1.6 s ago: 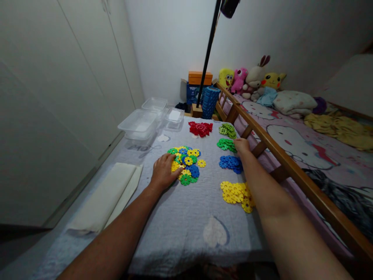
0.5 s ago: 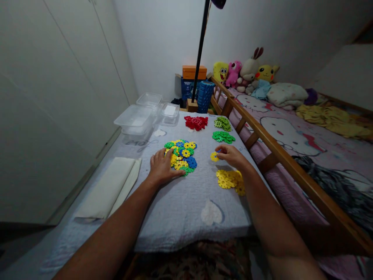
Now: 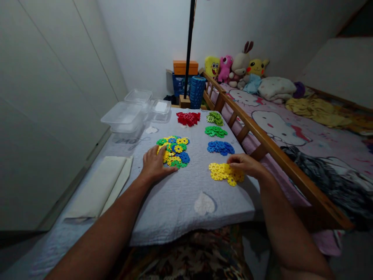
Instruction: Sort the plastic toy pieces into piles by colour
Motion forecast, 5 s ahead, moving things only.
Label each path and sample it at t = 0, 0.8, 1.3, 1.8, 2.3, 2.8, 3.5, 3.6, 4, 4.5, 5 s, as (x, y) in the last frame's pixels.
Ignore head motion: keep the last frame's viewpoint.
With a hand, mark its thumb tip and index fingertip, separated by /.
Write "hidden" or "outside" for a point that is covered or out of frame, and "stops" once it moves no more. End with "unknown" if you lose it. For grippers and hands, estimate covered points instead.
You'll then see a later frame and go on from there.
blue plastic flower disc: (184, 157) (184, 157) (185, 156) (193, 156) (221, 144) hidden hidden hidden hidden hidden hidden
blue plastic flower disc: hidden hidden hidden (187, 156) (187, 156) (187, 156) (189, 157) (194, 152) (226, 142) (227, 147) hidden
right hand: (230, 167)/(229, 167) (205, 159)/(202, 159) (186, 159)/(184, 153) (196, 155)/(193, 152) (223, 145)/(220, 142) (218, 144)/(214, 140) (192, 156)/(191, 155) (198, 152)/(196, 152) (230, 143)/(229, 142) (230, 146)/(227, 146) (191, 152)/(188, 151)

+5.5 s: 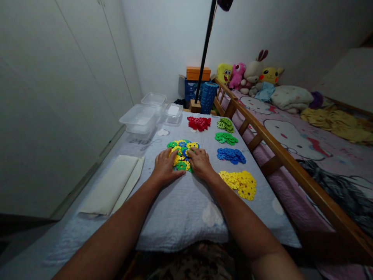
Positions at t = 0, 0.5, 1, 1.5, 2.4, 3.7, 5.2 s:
yellow plastic flower disc: (188, 153) (191, 155) (222, 165) (229, 174) hidden hidden hidden
blue plastic flower disc: hidden (188, 157) (188, 157) (188, 157) (188, 157) (227, 152) hidden
right hand: (190, 160)/(186, 152) (193, 158)/(191, 158) (223, 163)/(220, 163) (231, 175)/(226, 176) (191, 160)/(186, 152) (230, 153)/(226, 150) (200, 145)/(197, 144)

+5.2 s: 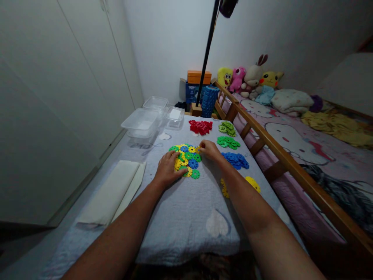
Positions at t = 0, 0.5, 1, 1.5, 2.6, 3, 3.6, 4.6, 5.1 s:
yellow plastic flower disc: (198, 149) (223, 159) (240, 181) hidden hidden hidden hidden hidden hidden
blue plastic flower disc: hidden (198, 148) (198, 148) (198, 148) (199, 147) (224, 146) (232, 160) hidden hidden
right hand: (202, 150)/(200, 149) (225, 158)/(223, 157) (242, 182)/(240, 180) (240, 181)/(238, 181) (200, 149)/(200, 146) (224, 146)/(226, 145) (234, 163)/(232, 162) (204, 150)/(202, 149) (196, 150)/(194, 147)

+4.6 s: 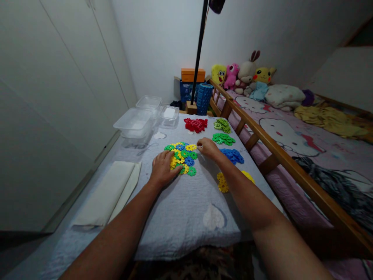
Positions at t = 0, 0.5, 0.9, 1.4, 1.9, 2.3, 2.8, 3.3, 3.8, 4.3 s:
yellow plastic flower disc: (189, 148) (190, 147) (206, 152) (222, 175) hidden hidden hidden hidden hidden hidden
yellow plastic flower disc: (194, 147) (194, 147) (194, 147) (194, 147) (194, 147) (192, 147) (197, 146) (229, 169) (241, 180) hidden
right hand: (199, 147)/(197, 146) (192, 148)/(190, 145) (208, 152)/(208, 151) (224, 174)/(222, 173) (213, 164)/(210, 163) (194, 147)/(191, 143) (199, 147)/(195, 146) (231, 168)/(229, 168) (241, 180)/(239, 180) (201, 162)/(197, 161)

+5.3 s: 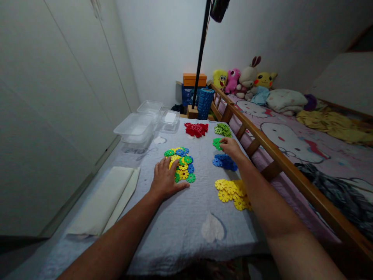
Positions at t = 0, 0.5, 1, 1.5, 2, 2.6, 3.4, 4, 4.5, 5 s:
green plastic flower disc: (220, 143) (230, 146) (231, 145) hidden hidden hidden hidden hidden hidden hidden
green plastic flower disc: (188, 159) (188, 159) (188, 159) (188, 159) (188, 160) (205, 142) (223, 142) hidden hidden hidden
blue plastic flower disc: hidden hidden hidden hidden hidden (186, 151) (186, 151) (186, 151) (185, 153) (205, 149)
left hand: (187, 184)/(179, 162) (187, 178)/(180, 162) (185, 176)/(180, 163) (175, 156)/(172, 150) (177, 154)/(175, 151) (175, 153)/(174, 153) (174, 154)/(173, 151) stops
right hand: (220, 147)/(219, 144) (231, 143)/(231, 139) (230, 142)/(230, 138) (196, 154)/(192, 151) (190, 160)/(188, 158) (208, 142)/(210, 141) (222, 140)/(223, 137) (189, 153)/(185, 147) (189, 155)/(187, 148) (209, 150)/(207, 149)

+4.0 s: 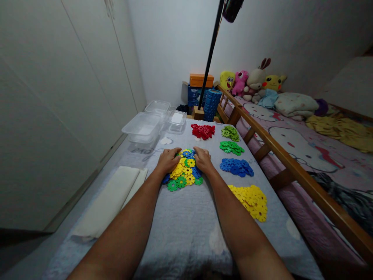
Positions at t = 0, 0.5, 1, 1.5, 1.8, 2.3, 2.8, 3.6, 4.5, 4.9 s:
blue plastic flower disc: (192, 153) (191, 155) (213, 153) (232, 160) hidden hidden hidden hidden hidden hidden
blue plastic flower disc: hidden hidden (197, 163) (197, 163) (197, 163) hidden hidden (198, 162) (233, 162) (233, 163)
right hand: (195, 156)/(191, 149) (196, 158)/(193, 150) (217, 153)/(214, 152) (236, 161)/(234, 159) (230, 158)/(227, 156) (194, 167)/(191, 159) (199, 162)/(193, 154) (199, 165)/(194, 160) (237, 159)/(234, 158) (239, 160)/(235, 157)

